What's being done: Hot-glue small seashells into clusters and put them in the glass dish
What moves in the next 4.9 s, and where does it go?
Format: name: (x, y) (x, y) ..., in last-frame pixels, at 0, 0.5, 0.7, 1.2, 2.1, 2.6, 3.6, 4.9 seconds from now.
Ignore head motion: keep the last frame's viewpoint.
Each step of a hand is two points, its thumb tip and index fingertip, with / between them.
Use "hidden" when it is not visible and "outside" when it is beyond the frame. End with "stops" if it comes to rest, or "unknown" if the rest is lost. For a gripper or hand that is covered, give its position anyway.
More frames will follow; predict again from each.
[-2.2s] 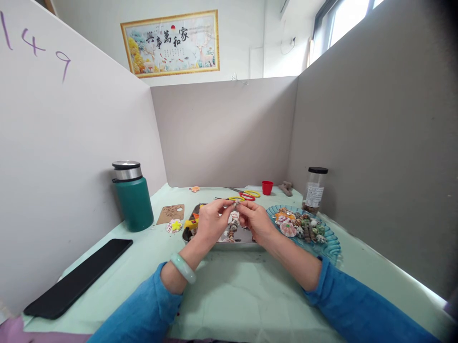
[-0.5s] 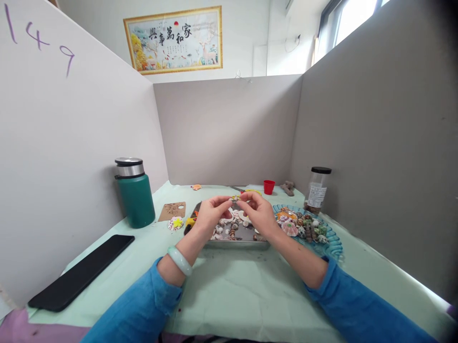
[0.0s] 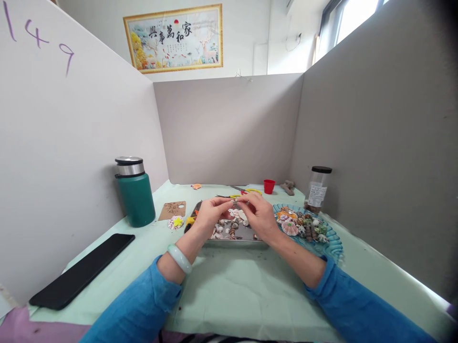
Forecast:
right hand: (241, 203)/(236, 203) (240, 203)/(240, 197) (239, 202)/(240, 195) (240, 202)/(239, 199) (239, 202)/(240, 197) (239, 202)/(240, 199) (241, 202)/(238, 199) (241, 207)/(239, 208)

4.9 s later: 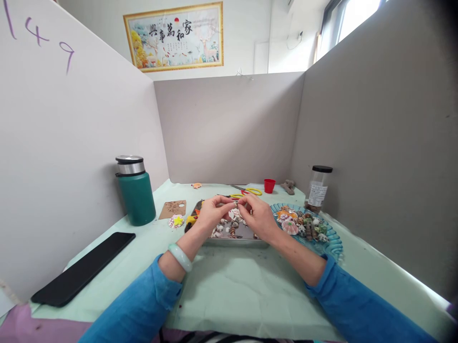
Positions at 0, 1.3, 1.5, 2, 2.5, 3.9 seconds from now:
right hand: (241, 206)/(239, 207) (243, 196)/(244, 198) (240, 198)/(241, 201) (241, 200)/(241, 200) (239, 201)/(241, 207) (245, 203)/(247, 213)

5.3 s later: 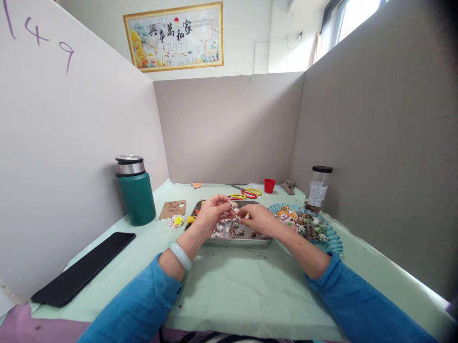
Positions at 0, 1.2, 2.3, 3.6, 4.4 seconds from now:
small seashell cluster: (234, 205) (239, 201) (246, 195) (256, 189) (256, 188)
yellow hot glue gun: (192, 219) (192, 219) (209, 204) (240, 203) (247, 209)
left hand: (235, 204)/(229, 202) (238, 205)/(237, 203) (205, 213)/(204, 208) (249, 221)/(245, 213) (246, 226)/(241, 219)
right hand: (241, 221)/(238, 220) (240, 201)/(241, 202) (244, 199)/(247, 201) (256, 189)/(257, 192) (256, 189)/(257, 191)

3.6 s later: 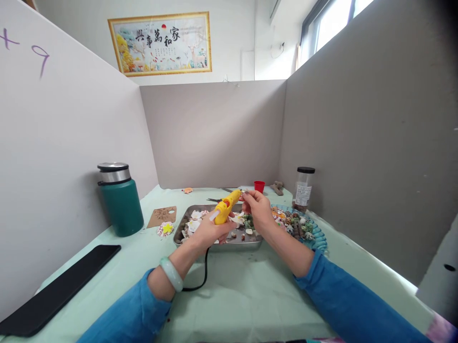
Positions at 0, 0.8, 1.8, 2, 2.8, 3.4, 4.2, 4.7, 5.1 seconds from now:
yellow hot glue gun: (225, 208) (234, 212) (236, 214) (237, 216) (236, 216) (236, 215) (234, 213) (206, 216) (205, 220)
left hand: (237, 224)/(233, 217) (235, 230)/(230, 223) (235, 232)/(232, 224) (234, 233)/(232, 225) (233, 233)/(231, 224) (231, 232)/(230, 223) (228, 228)/(228, 219) (199, 227)/(198, 212) (204, 225)/(200, 214)

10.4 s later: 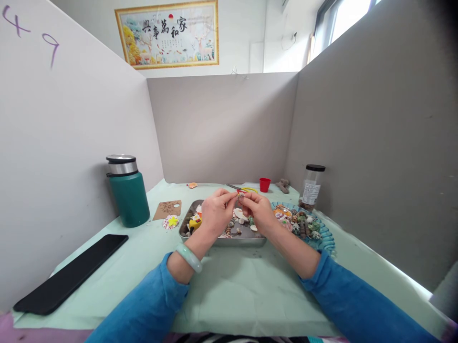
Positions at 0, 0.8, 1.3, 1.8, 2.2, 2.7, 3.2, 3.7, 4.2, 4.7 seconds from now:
right hand: (240, 199)/(242, 201) (241, 195)/(242, 198) (239, 196)/(240, 200) (244, 192)/(243, 199) (243, 193)/(243, 199) (244, 193)/(243, 199) (243, 192)/(243, 197) (244, 193)/(243, 192) stops

